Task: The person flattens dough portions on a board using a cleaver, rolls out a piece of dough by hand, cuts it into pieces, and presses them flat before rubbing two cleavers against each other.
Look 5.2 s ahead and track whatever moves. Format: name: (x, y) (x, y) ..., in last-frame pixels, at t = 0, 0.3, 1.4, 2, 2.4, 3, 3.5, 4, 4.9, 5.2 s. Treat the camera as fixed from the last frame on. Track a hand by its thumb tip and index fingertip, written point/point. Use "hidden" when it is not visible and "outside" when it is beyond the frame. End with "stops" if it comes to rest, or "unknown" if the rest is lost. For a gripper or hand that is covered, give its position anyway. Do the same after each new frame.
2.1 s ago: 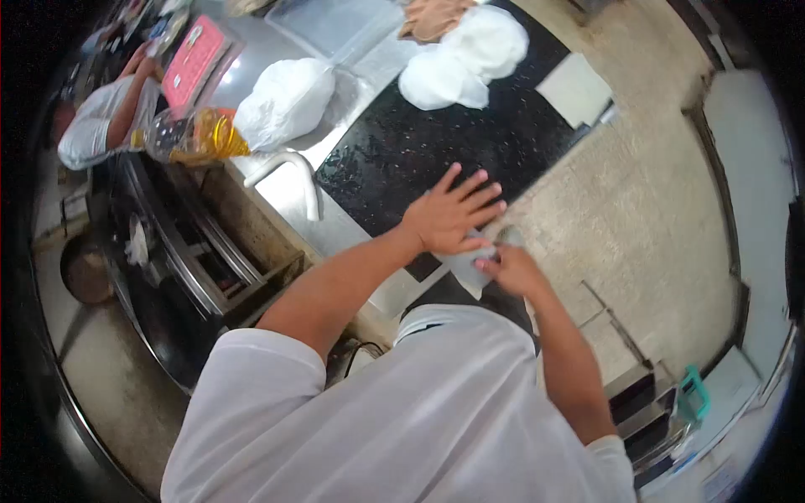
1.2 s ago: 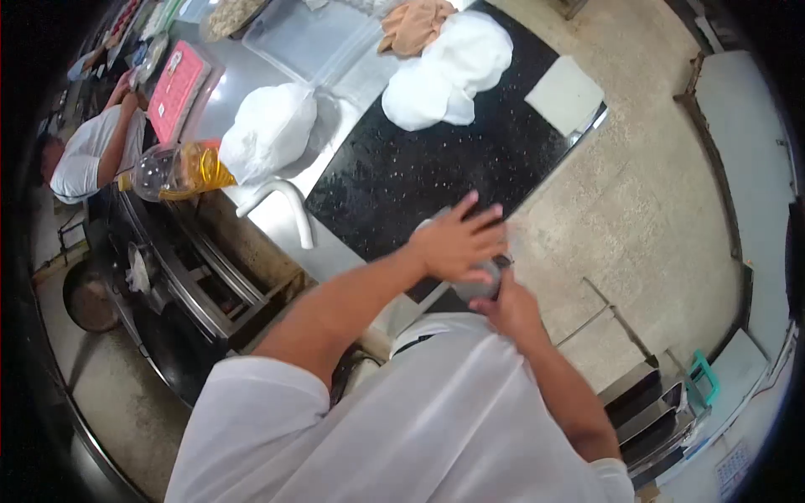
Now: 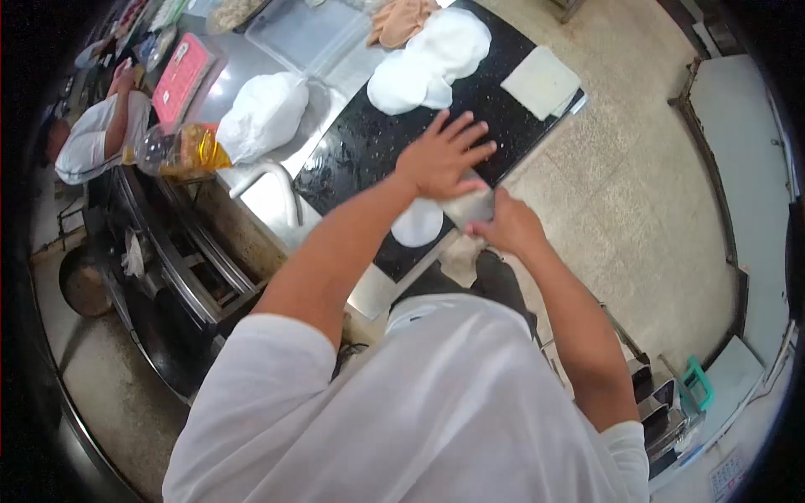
steel cleaver with black handle: (464, 201) (472, 253) (453, 283) (450, 255) (554, 174) (463, 192) (319, 260) (580, 209) (454, 219) (455, 241)
long white dough rope: (277, 170) (277, 170) (277, 170) (277, 170) (277, 170) (270, 170) (266, 192) (272, 188) stops
white dough piece: (418, 221) (418, 221) (428, 220) (433, 211) (393, 88) stops
white dough piece: hidden hidden hidden hidden hidden hidden (288, 254) (327, 243) (421, 220) (421, 220)
left hand: (481, 186)/(490, 146) (490, 255)/(504, 217) (442, 221)/(421, 211) (432, 195)/(433, 172) (430, 65)/(413, 47) (299, 217)/(287, 216) (290, 250)/(287, 248) (454, 239)/(452, 198) (474, 188)/(479, 146) (463, 243)/(488, 209)
right hand: (472, 223)/(498, 197) (475, 281)/(498, 255) (464, 322)/(486, 308) (472, 266)/(479, 249) (584, 215)/(588, 211) (479, 238)/(480, 233) (360, 284)/(360, 275) (577, 262)/(573, 263) (469, 227)/(487, 219) (460, 270)/(485, 248)

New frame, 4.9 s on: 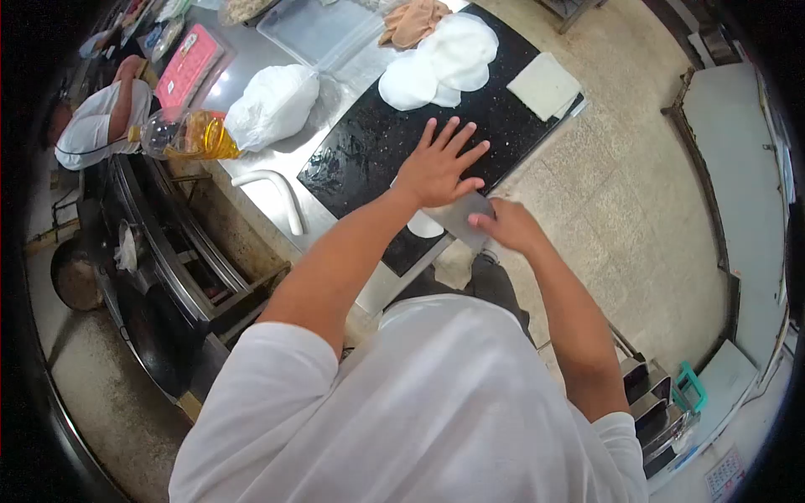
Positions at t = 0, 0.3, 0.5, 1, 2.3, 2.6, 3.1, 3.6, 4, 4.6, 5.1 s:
steel cleaver with black handle: (458, 214) (458, 236) (453, 206) (459, 202) (475, 234) (483, 194) (481, 205) (484, 221) (577, 101) (342, 235) (376, 259)
white dough piece: (426, 220) (426, 220) (426, 220) (426, 220) (426, 220) (426, 220) (420, 214) (461, 122) (407, 83) hidden hidden
left hand: (478, 184)/(483, 145) (467, 238)/(490, 205) (471, 198)/(489, 161) (476, 183)/(489, 148) (494, 243)/(509, 208) (501, 169)/(503, 126) (426, 195)/(421, 177) (441, 107)/(432, 91) (414, 132)/(398, 115) (293, 228)/(282, 228) (302, 230)/(297, 236)
right hand: (473, 222)/(489, 215) (463, 264)/(487, 244) (463, 239)/(487, 216) (464, 230)/(493, 203) (478, 261)/(499, 239) (486, 226)/(513, 207) (497, 254)/(514, 242) (522, 250)/(530, 235) (572, 145)/(567, 149) (378, 260)/(381, 253) (414, 289)/(417, 276)

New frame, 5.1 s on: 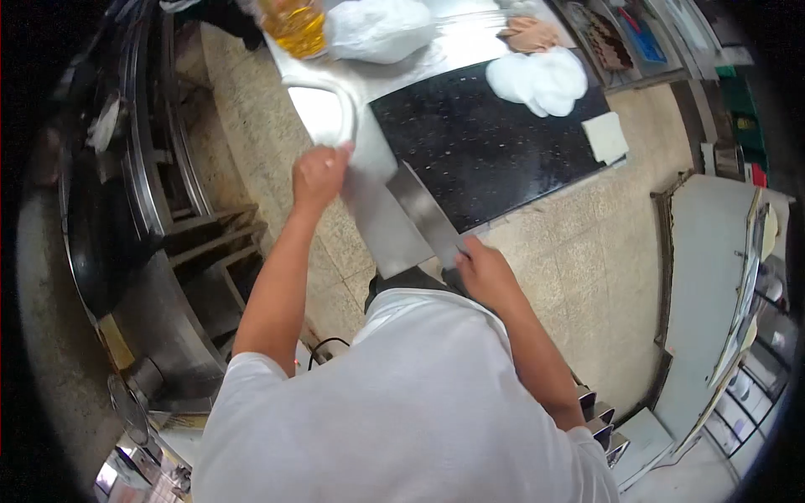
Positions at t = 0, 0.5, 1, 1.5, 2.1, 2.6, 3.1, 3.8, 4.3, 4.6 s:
steel cleaver with black handle: (428, 216) (618, 153) (493, 233) (502, 227) (520, 196) (523, 194) (527, 196) (524, 203) (551, 188) (490, 268)
white dough piece: hidden hidden hidden hidden (505, 194) (505, 194) (505, 194) (505, 194) (505, 194) (488, 196)
left hand: (349, 158)/(336, 164) (530, 209)/(541, 177) (512, 228)/(530, 198) (515, 231)/(535, 209) (536, 197)/(551, 172) (539, 196)/(554, 171) (546, 194)/(561, 171) (550, 204)/(567, 176) (574, 181)/(592, 151) (518, 204)/(499, 186)
right hand: (458, 258)/(463, 246) (609, 177)/(599, 180) (502, 243)/(505, 244) (499, 258)/(519, 241) (525, 229)/(546, 214) (529, 224)/(548, 206) (527, 224)/(550, 211) (522, 232)/(543, 217) (535, 219)/(556, 217) (490, 309)/(510, 303)

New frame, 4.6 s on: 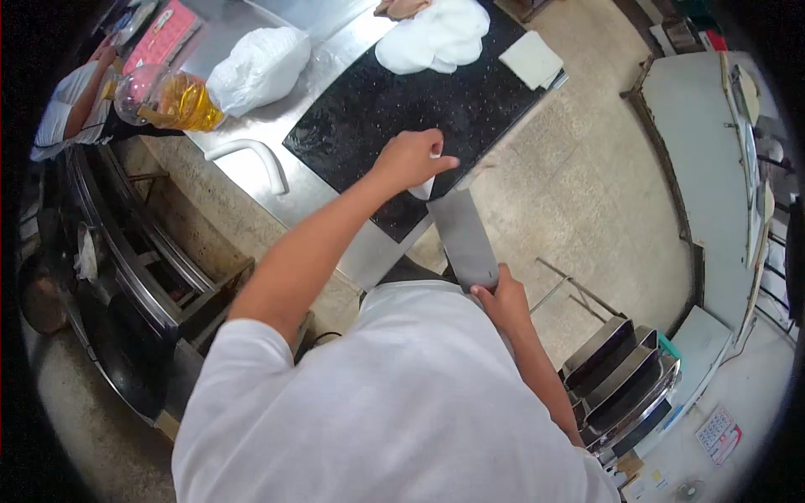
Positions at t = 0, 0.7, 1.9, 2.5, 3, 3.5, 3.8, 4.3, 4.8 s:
steel cleaver with black handle: (464, 243) (464, 189) (276, 204) (529, 167) (506, 116) (454, 169) (454, 181) (458, 174) (464, 177)
white dough piece: (423, 180) (472, 109) hidden hidden hidden hidden hidden hidden hidden
white dough piece: hidden hidden (253, 200) hidden hidden (437, 164) stops
left hand: (459, 173)/(435, 162) (456, 89)/(456, 75) (269, 199)/(258, 190) (450, 180)/(447, 147) (470, 149)/(461, 114) (476, 146)/(484, 112) (467, 184)/(486, 154) (479, 176)/(493, 145) (483, 186)/(499, 157)
right hand: (478, 284)/(497, 270) (507, 218)/(513, 203) (315, 217)/(316, 210) (552, 208)/(551, 212) (521, 144)/(520, 157) (467, 175)/(477, 171) (457, 213)/(477, 193) (467, 207)/(487, 188) (474, 206)/(496, 184)

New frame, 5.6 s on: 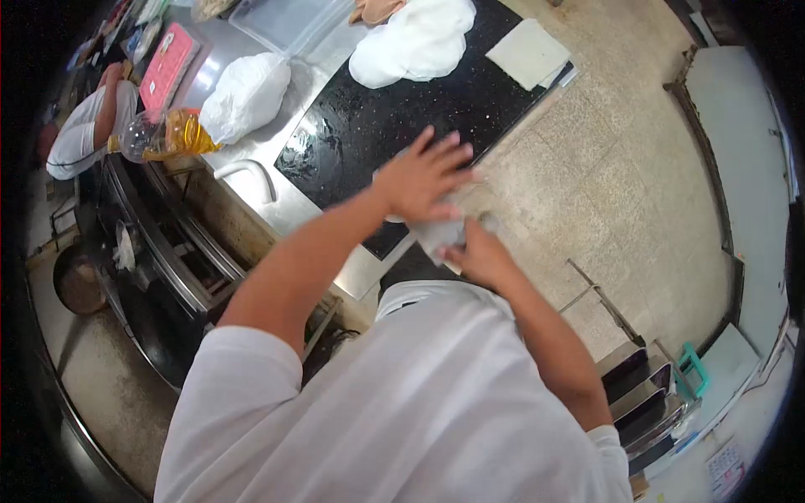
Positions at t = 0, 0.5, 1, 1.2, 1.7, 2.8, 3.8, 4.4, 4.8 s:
steel cleaver with black handle: (434, 226) (434, 221) (462, 177) (443, 259) (398, 177) (491, 128) (457, 235) (504, 125) (433, 194)
white dough piece: (396, 205) (396, 205) (396, 205) (391, 210) (392, 193) (428, 53) (428, 53) hidden hidden
left hand: (456, 214)/(472, 173) (462, 205)/(481, 161) (479, 150)/(484, 100) (442, 204)/(418, 186) (396, 197)/(391, 180) (274, 198)/(255, 199) (394, 230)/(384, 220) (451, 187)/(450, 144) (452, 183)/(465, 138)
right hand: (442, 254)/(465, 227) (441, 244)/(464, 223) (458, 217)/(492, 199) (447, 306)/(471, 290) (430, 220)/(443, 197) (502, 174)/(505, 176) (481, 285)/(488, 282) (514, 167)/(515, 180) (447, 207)/(465, 202)

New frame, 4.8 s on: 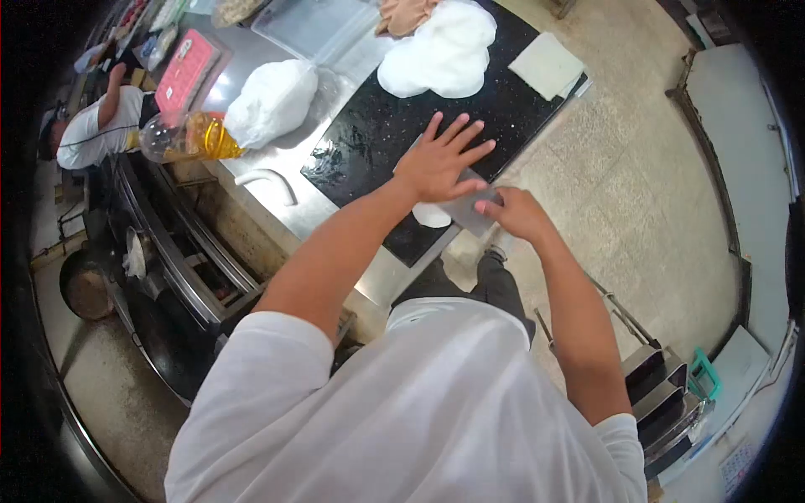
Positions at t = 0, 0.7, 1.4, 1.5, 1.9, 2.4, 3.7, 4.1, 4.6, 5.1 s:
steel cleaver with black handle: (462, 201) (457, 242) (473, 202) (471, 183) (482, 207) (489, 216) (486, 208) (587, 98) (494, 158) (340, 257)
long white dough rope: (272, 176) (272, 176) (272, 176) (272, 176) (272, 176) (272, 176) (272, 176) (272, 176) (269, 175) (309, 203)
white dough piece: (433, 213) (433, 213) (433, 213) (433, 213) (433, 213) (433, 213) (469, 122) (447, 74) stops
left hand: (480, 190)/(491, 148) (477, 244)/(498, 206) (495, 199)/(510, 163) (492, 171)/(505, 134) (505, 210)/(517, 172) (510, 222)/(529, 185) (449, 103)/(448, 87) (397, 110)/(377, 90) (293, 199)/(283, 196) (317, 251)/(313, 242)
right hand: (476, 213)/(490, 210) (466, 275)/(489, 248) (484, 235)/(514, 216) (480, 212)/(510, 185) (493, 242)/(520, 215) (495, 246)/(522, 225) (527, 238)/(535, 222) (594, 140)/(590, 143) (513, 204)/(512, 202) (374, 276)/(380, 273)

